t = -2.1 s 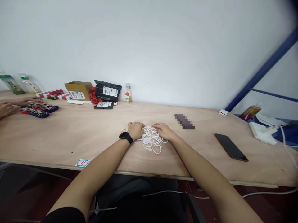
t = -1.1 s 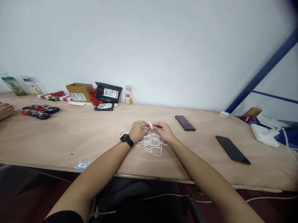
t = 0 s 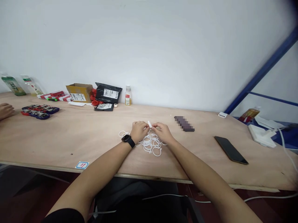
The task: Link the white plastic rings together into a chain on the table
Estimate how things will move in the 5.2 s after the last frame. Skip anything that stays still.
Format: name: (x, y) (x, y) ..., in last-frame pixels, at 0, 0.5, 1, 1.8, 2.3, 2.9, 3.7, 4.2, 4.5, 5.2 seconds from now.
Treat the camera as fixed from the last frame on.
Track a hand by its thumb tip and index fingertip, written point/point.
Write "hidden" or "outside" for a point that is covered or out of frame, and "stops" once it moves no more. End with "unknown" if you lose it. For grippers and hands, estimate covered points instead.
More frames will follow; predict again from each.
white plastic ring: (150, 125) (157, 125) stops
white plastic ring: hidden (163, 133) (162, 132) (151, 127) (157, 124) (152, 124) stops
white plastic ring: hidden hidden hidden hidden hidden hidden (150, 128) (152, 128) (157, 125) hidden
left hand: (150, 127)/(149, 129) (154, 136)/(152, 136) (151, 133)/(148, 135) (151, 130)/(151, 132) (147, 131)/(147, 132) (146, 132)/(146, 134) (152, 131)/(151, 130) (152, 128)/(151, 127) (151, 128)/(151, 128) (148, 136)/(150, 137)
right hand: (152, 127)/(151, 127) (164, 124)/(163, 123) (166, 133)/(165, 133) (152, 131)/(153, 131) (161, 126)/(161, 124) (157, 128)/(155, 127) (152, 129)/(149, 126) (152, 128)/(150, 128) (156, 125)/(153, 125) (155, 131)/(152, 128)

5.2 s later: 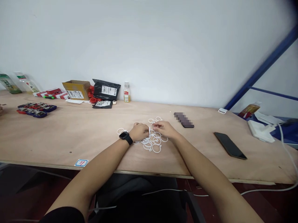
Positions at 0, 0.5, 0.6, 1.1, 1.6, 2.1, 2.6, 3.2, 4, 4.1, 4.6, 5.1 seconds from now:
white plastic ring: (150, 131) (154, 128) (154, 126) (152, 125) (151, 122) (151, 123) (152, 126) (155, 122) (154, 121) (154, 121) (154, 121) hidden
white plastic ring: hidden hidden hidden hidden hidden hidden hidden hidden (164, 133) (164, 133) (160, 130) (152, 128)
left hand: (148, 133)/(149, 133) (149, 129)/(151, 129) (150, 128)/(152, 127) (149, 125)/(150, 124) (149, 125)/(149, 124) (149, 122)/(150, 122) (151, 124)/(152, 124) (152, 130)/(153, 129) (148, 135)/(150, 135) (149, 134)/(150, 134) (152, 131)/(151, 130) (151, 125)/(151, 125)
right hand: (154, 128)/(152, 125) (153, 125)/(152, 124) (153, 123)/(154, 123) (155, 122)/(153, 119) (153, 123)/(151, 118) (153, 124)/(152, 121) (153, 124)/(152, 125) (157, 122)/(155, 119) (160, 125)/(157, 124) (161, 126)/(158, 124) (159, 128)/(159, 129) (153, 125)/(152, 126)

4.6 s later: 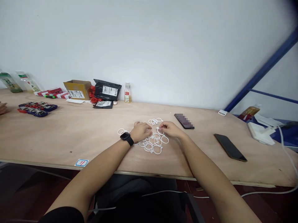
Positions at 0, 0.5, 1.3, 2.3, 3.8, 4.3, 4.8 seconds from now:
white plastic ring: (160, 131) (153, 128) (157, 124) hidden hidden hidden hidden
white plastic ring: (165, 140) (165, 140) (165, 140) (160, 130) (160, 120) hidden hidden
left hand: (152, 132)/(152, 130) (152, 125)/(152, 126) (152, 127)/(152, 128) (155, 132)/(152, 132) (150, 129)/(152, 127) (150, 128)/(150, 129) (151, 126)/(152, 125)
right hand: (160, 129)/(159, 129) (154, 126)/(152, 127) (158, 121)/(157, 123) (160, 128)/(160, 126) (160, 122)/(160, 119) (158, 130)/(151, 126) (153, 127)/(151, 127)

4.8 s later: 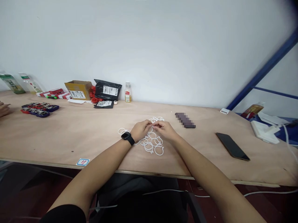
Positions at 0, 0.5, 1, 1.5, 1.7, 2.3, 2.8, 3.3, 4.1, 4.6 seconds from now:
white plastic ring: (151, 128) (156, 122) hidden hidden hidden hidden hidden hidden hidden hidden
white plastic ring: hidden (152, 135) (154, 128) (151, 124) (152, 126) (152, 124) hidden hidden hidden hidden
white plastic ring: hidden hidden hidden hidden hidden (158, 141) (158, 141) (157, 136) (152, 129) (158, 119)
white plastic ring: hidden hidden hidden hidden hidden hidden hidden (153, 138) (153, 138) (158, 133)
left hand: (151, 125)/(152, 125) (148, 132)/(150, 131) (150, 127)/(150, 127) (151, 125)/(152, 123) (152, 125)/(152, 125) (151, 125)/(152, 124) (142, 129)/(144, 128) (149, 127)/(149, 128) (153, 126)/(153, 128) (157, 136)/(155, 131)
right hand: (153, 127)/(151, 127) (158, 122)/(158, 122) (162, 119)/(161, 118) (152, 125)/(150, 123) (153, 125)/(151, 125) (153, 125)/(152, 124) (159, 126)/(156, 125) (157, 136)/(156, 135) (152, 127)/(153, 126) (161, 121)/(159, 117)

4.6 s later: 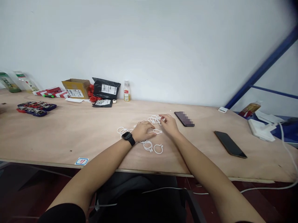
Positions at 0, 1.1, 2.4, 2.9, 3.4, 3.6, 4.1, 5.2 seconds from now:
white plastic ring: (157, 131) (151, 122) hidden hidden hidden hidden hidden hidden
white plastic ring: hidden hidden (148, 130) (149, 127) (150, 126) (149, 124) (150, 125) (151, 126)
left hand: (156, 135)/(155, 130) (153, 126)/(153, 126) (146, 127)/(147, 128) (148, 123)/(149, 123) (146, 122)/(150, 121) (145, 119)/(148, 118) (145, 120)/(148, 120) (151, 124)/(151, 125)
right hand: (161, 120)/(158, 116) (152, 124)/(152, 121) (152, 128)/(150, 126) (150, 132)/(150, 130) (150, 132)/(152, 128) (150, 131)/(154, 130) (151, 132)/(157, 131) (152, 125)/(151, 125)

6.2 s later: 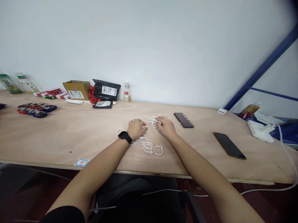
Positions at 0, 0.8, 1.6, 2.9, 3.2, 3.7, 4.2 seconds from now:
white plastic ring: hidden (149, 133) (150, 131) (153, 126) (157, 127) hidden hidden
left hand: (147, 128)/(146, 127) (147, 131)/(148, 133) (147, 131)/(150, 131) (150, 125)/(151, 124) (141, 131)/(142, 130) (143, 132)/(144, 131) (148, 127)/(147, 131)
right hand: (158, 122)/(154, 120) (153, 131)/(149, 132) (151, 133)/(149, 132) (155, 123)/(152, 124) (158, 122)/(156, 120) (153, 129)/(151, 128) (150, 134)/(148, 136)

